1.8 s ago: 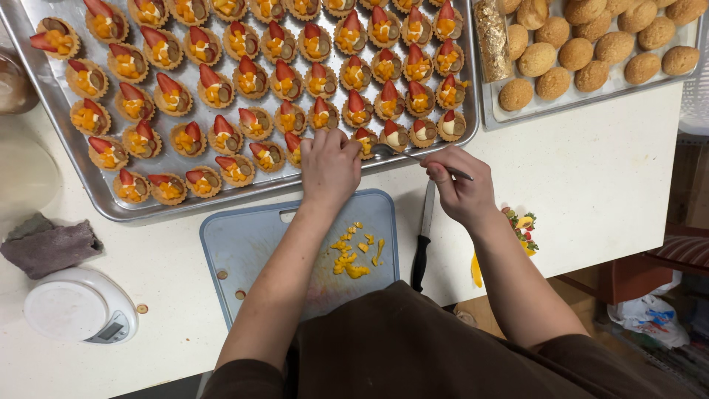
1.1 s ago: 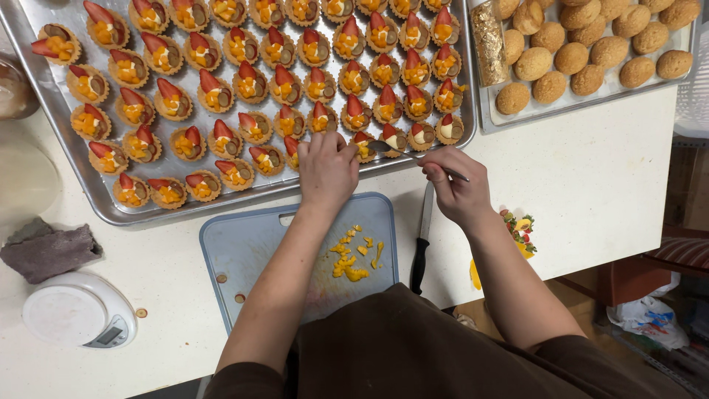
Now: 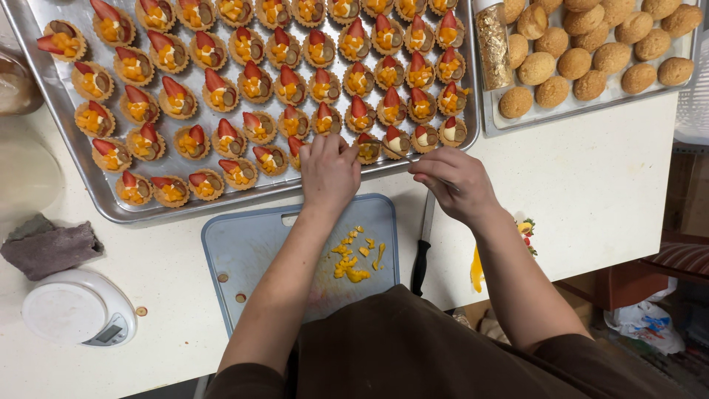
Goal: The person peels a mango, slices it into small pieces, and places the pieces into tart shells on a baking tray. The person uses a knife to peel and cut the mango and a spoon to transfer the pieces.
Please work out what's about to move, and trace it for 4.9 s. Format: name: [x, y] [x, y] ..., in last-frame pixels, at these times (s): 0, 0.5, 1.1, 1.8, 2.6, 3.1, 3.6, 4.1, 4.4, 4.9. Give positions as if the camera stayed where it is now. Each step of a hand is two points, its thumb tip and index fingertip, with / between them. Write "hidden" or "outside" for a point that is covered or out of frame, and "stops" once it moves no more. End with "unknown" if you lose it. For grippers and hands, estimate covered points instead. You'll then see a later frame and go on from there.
long metal spoon: [412, 162] [410, 163] [413, 163] [429, 162] [430, 161] [431, 163] [445, 175] [437, 250] [428, 266] [401, 279]
left hand: [355, 162]/[358, 149] [354, 161]/[358, 149] [355, 161]/[357, 152] [363, 142]/[361, 134] [365, 139]/[362, 134] [365, 141]/[361, 131] [340, 153]/[337, 146] [336, 270]/[330, 253] [355, 295]/[343, 274] [354, 292]/[344, 278]
right hand: [413, 175]/[414, 168] [407, 175]/[405, 168] [417, 177]/[418, 172] [436, 177]/[436, 173] [436, 174]/[436, 171] [436, 175]/[437, 171] [463, 183]/[456, 184] [454, 249]/[443, 247] [440, 270]/[431, 263] [415, 275]/[405, 276]

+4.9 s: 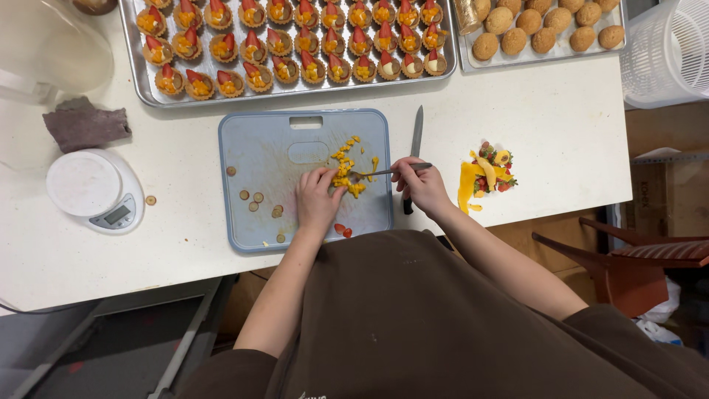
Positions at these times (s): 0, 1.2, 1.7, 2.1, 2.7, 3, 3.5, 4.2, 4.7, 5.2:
long metal spoon: [389, 172] [471, 71] [468, 67] [467, 78] [462, 63] [462, 55] [464, 46] [459, 43] [456, 54] [462, 53]
spoonful of diced mango: [345, 180] [414, 72] [406, 77] [408, 84] [404, 67] [403, 67] [402, 68] [393, 71] stops
left hand: [345, 189]/[336, 171] [340, 172]/[344, 158] [343, 157]/[345, 141] [340, 154]/[340, 132] [372, 75]/[371, 60] [418, 47]/[419, 37] [405, 54]/[408, 45] [394, 45]/[400, 31] [394, 54]/[402, 39] [391, 45]/[399, 30]
right hand: [402, 163]/[393, 171] [500, 64]/[485, 70] [495, 63]/[481, 69] [492, 71]/[479, 78] [488, 58]/[474, 64] [481, 50]/[469, 56] [480, 42]/[468, 49] [471, 42]/[463, 46] [468, 51]/[460, 57] [477, 52]/[468, 58]

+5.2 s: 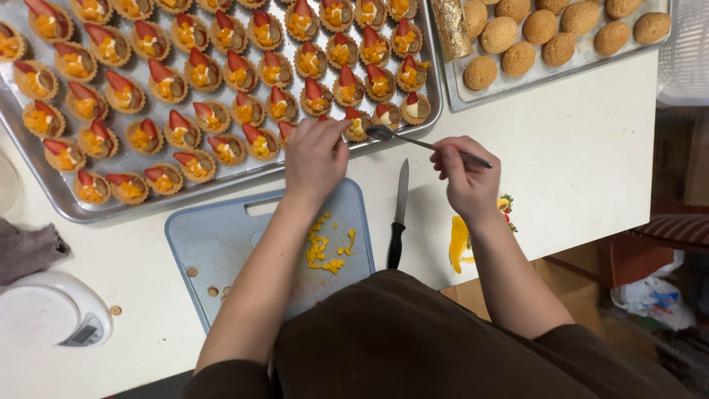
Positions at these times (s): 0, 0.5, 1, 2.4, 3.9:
long metal spoon: [428, 145] [376, 243] [383, 234] [410, 141] [411, 148]
left hand: [341, 139]/[347, 122] [314, 268]/[306, 247] [312, 267]/[309, 256] [348, 143]/[346, 139] [329, 155]/[336, 142]
right hand: [446, 147]/[436, 149] [386, 239]/[381, 240] [408, 220]/[396, 228] [423, 142]/[415, 143] [420, 143]/[413, 145]

